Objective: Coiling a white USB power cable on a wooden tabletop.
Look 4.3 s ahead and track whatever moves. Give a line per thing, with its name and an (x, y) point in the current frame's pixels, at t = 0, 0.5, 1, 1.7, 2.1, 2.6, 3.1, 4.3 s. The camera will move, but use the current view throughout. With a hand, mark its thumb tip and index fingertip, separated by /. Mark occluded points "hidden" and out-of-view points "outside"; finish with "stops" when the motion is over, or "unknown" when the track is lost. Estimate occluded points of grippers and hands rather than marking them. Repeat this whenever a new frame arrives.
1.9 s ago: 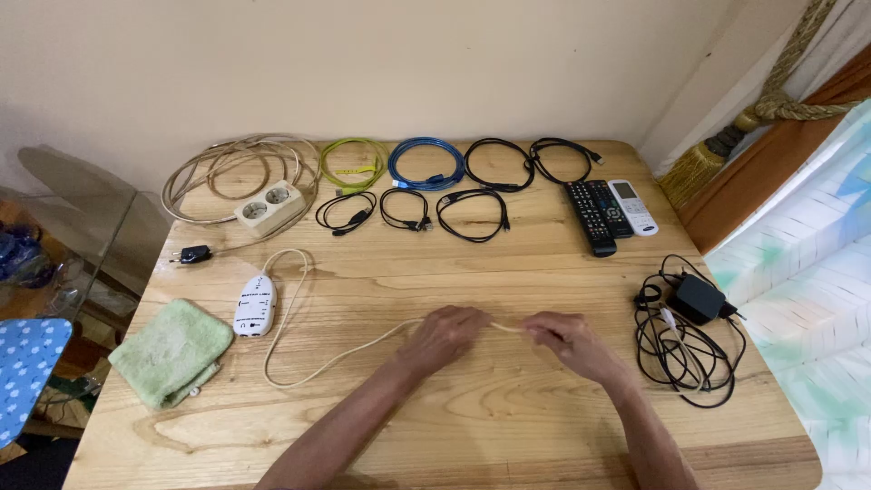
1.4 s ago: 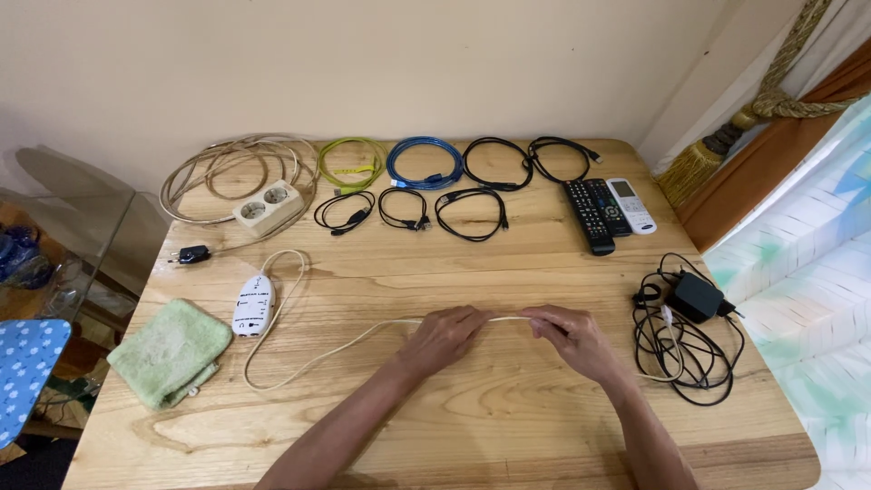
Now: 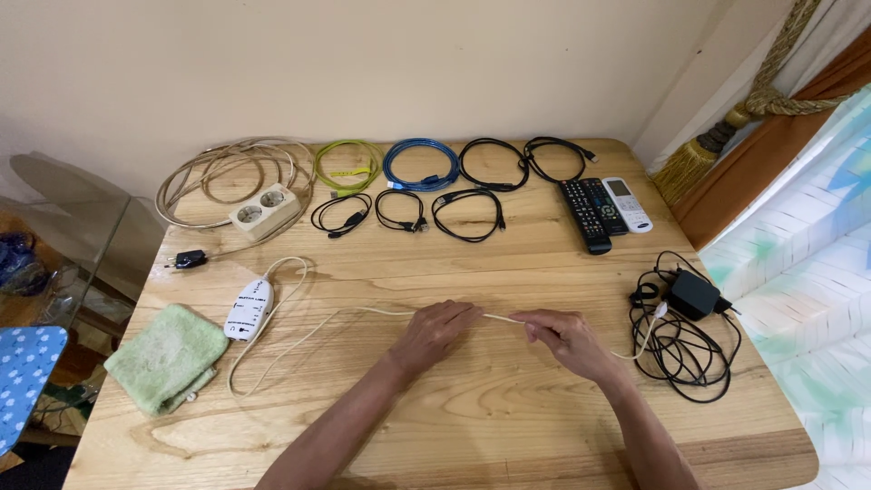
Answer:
white USB cable with attached white adapter: (397, 313) (397, 317) (398, 319) (391, 310) (383, 309) (378, 305) (371, 306) (363, 307)
left hand: (464, 332)/(480, 308) (475, 326)/(484, 310) (485, 332)/(497, 324) (482, 329)/(496, 321) (468, 305)/(475, 305) (467, 309)/(475, 305) (465, 311)/(470, 303) (455, 300)/(458, 287)
right hand: (533, 331)/(511, 314) (532, 325)/(520, 310) (529, 323)/(517, 311) (526, 332)/(517, 325) (542, 322)/(529, 309) (541, 330)/(529, 319) (550, 330)/(532, 314) (553, 322)/(541, 293)

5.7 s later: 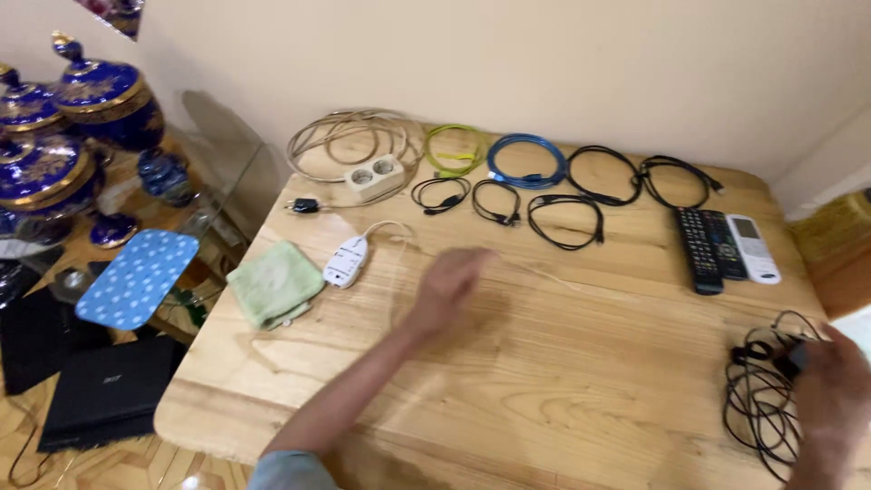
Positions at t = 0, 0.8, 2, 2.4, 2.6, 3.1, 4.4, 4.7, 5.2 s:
white USB cable with attached white adapter: (470, 256) (490, 298) (579, 383) (592, 357) (600, 360) (607, 345) (604, 327) (562, 328) (566, 313)
left hand: (477, 276)/(491, 257) (374, 262)/(367, 240) (428, 294)/(422, 287) (435, 301)/(436, 290) (436, 307)/(439, 296) (441, 315)/(443, 309) (503, 334)/(505, 321) (490, 324)/(500, 309) (492, 327)/(502, 316)
right hand: (811, 352)/(815, 336) (703, 309)/(707, 287) (610, 330)/(600, 312) (487, 346)/(487, 310) (503, 341)/(490, 317) (509, 338)/(502, 315) (547, 343)/(548, 307) (570, 338)/(573, 312) (585, 328)/(581, 316)

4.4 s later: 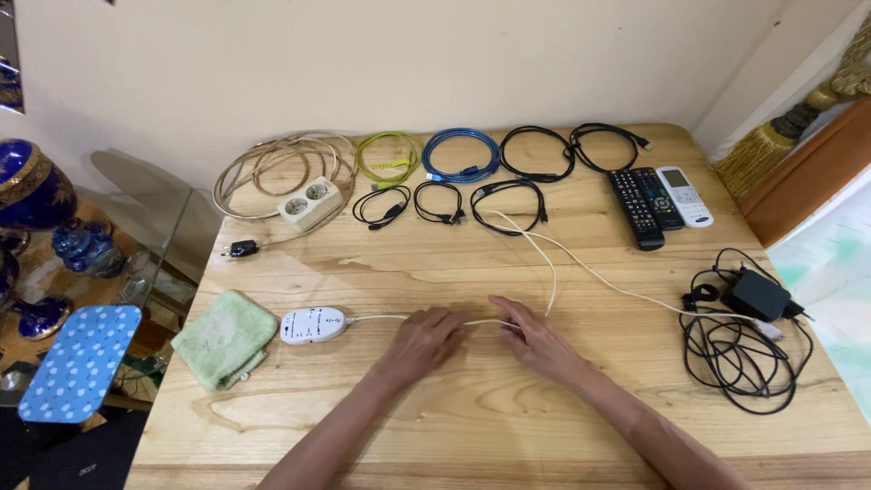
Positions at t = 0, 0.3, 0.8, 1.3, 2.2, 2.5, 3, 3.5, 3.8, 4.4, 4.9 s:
white USB cable with attached white adapter: (550, 305) (512, 314) (514, 299) (504, 297) (509, 298) (511, 306) (514, 286) (509, 282) (512, 272) (510, 276) (500, 275)
left hand: (456, 333)/(456, 320) (444, 325)/(451, 308) (446, 328)/(454, 315) (426, 310)/(431, 295) (452, 309)/(452, 294) (482, 322)/(485, 307) (459, 307)/(466, 290) (451, 291)/(455, 279) (452, 292)/(455, 281) (452, 289)/(456, 277) (436, 280)/(441, 269)
right hand: (501, 332)/(495, 297) (522, 323)/(520, 297) (535, 309)/(529, 298) (535, 306)/(534, 281) (530, 304)/(529, 289) (534, 315)/(519, 295) (547, 292)/(540, 274) (555, 295)/(547, 281) (561, 281)/(560, 269) (555, 286)/(556, 284) (550, 296)/(547, 288)

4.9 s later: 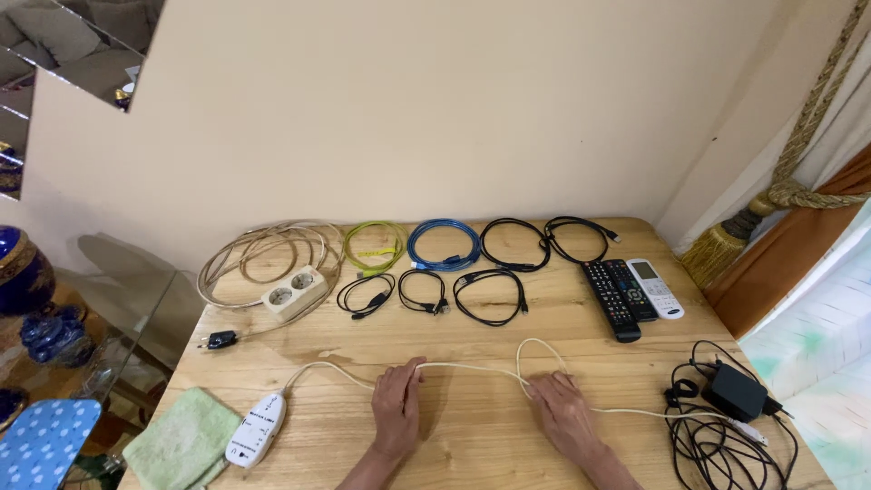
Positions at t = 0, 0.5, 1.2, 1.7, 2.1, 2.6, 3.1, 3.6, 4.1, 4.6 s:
white USB cable with attached white adapter: (483, 367) (481, 355) (495, 324) (517, 353) (491, 321) (505, 324) (512, 339) (503, 352) (508, 350) (510, 367)
left hand: (417, 374)/(423, 362) (407, 370)/(413, 360) (413, 372)/(414, 351) (485, 373)/(489, 356) (431, 352)/(438, 347) (479, 348)/(479, 308) (495, 351)/(500, 334) (485, 363)/(493, 346) (487, 361)/(495, 344) (486, 370)/(503, 352)
right hand: (534, 390)/(532, 381) (562, 377)/(560, 369) (572, 347)/(570, 334) (553, 356)/(551, 346) (585, 325)/(577, 322) (544, 329)/(541, 320) (552, 344)/(540, 320) (547, 361)/(524, 346) (557, 366)/(545, 330) (552, 379)/(530, 366)

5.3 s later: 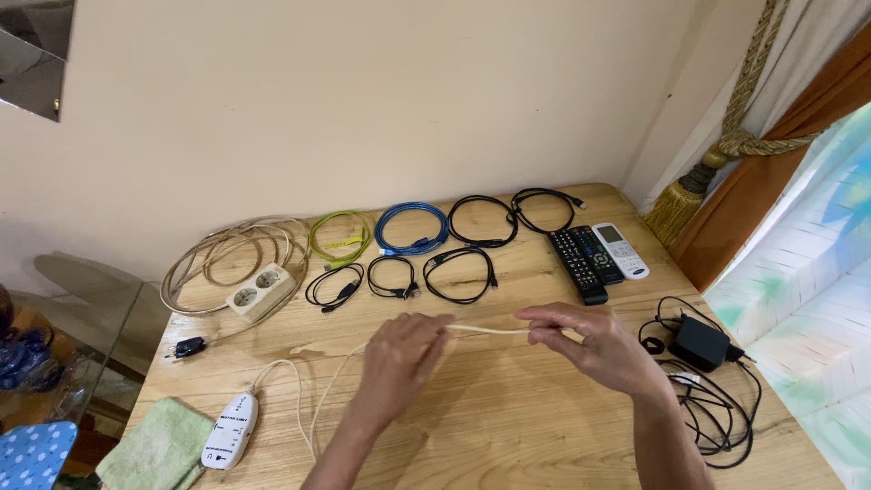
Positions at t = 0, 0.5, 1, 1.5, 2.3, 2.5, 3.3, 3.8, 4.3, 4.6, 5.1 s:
white USB cable with attached white adapter: (463, 328) (463, 322) (457, 332) (389, 371) (441, 314) (440, 327) (450, 323) (421, 313) (418, 309) (427, 334) (377, 357)
left hand: (443, 334)/(449, 319) (453, 330)/(455, 322) (434, 331)/(438, 315) (473, 367)/(481, 346) (423, 327)/(433, 317) (423, 327)/(432, 320) (430, 332)/(435, 327) (399, 317)/(402, 310) (398, 316)/(398, 311) (411, 337)/(410, 332) (441, 359)/(448, 346)
right hand: (533, 337)/(520, 313) (534, 340)/(511, 309) (537, 337)/(522, 313) (514, 339)/(503, 316) (532, 332)/(516, 309) (520, 351)/(499, 345) (525, 342)/(511, 310) (537, 344)/(518, 324) (548, 335)/(529, 313) (564, 350)/(541, 335) (555, 355)/(548, 343)

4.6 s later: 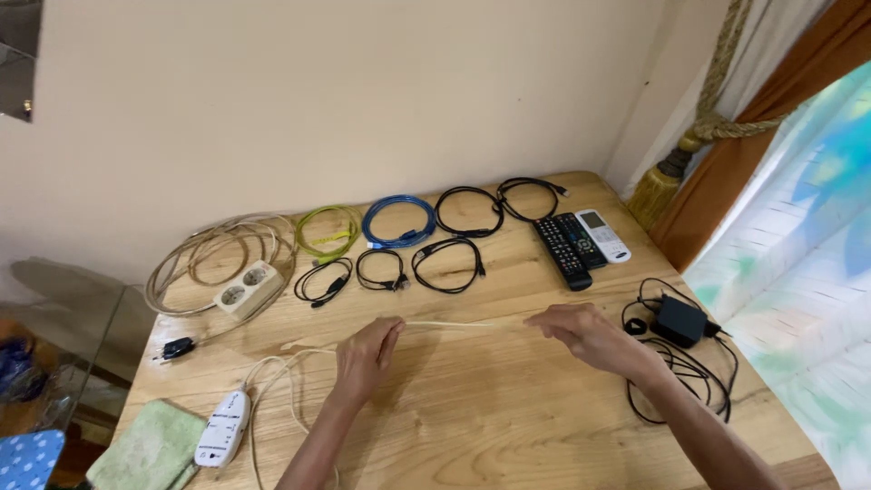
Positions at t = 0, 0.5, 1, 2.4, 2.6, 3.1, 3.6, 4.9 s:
white USB cable with attached white adapter: (416, 323) (368, 347) (370, 343) (361, 343) (361, 343) (361, 343) (361, 344) (389, 324)
left hand: (400, 326)/(399, 321) (431, 347)/(438, 334) (444, 338)/(446, 332) (441, 331)/(439, 331) (439, 331)/(438, 330) (440, 334)/(439, 331) (436, 334)/(436, 330) (368, 341)/(377, 321)
right hand: (551, 333)/(528, 319) (543, 339)/(536, 327) (518, 335)/(508, 320) (545, 337)/(530, 319) (550, 341)/(531, 325) (552, 342)/(536, 328) (564, 333)/(554, 325) (421, 328)/(407, 317)

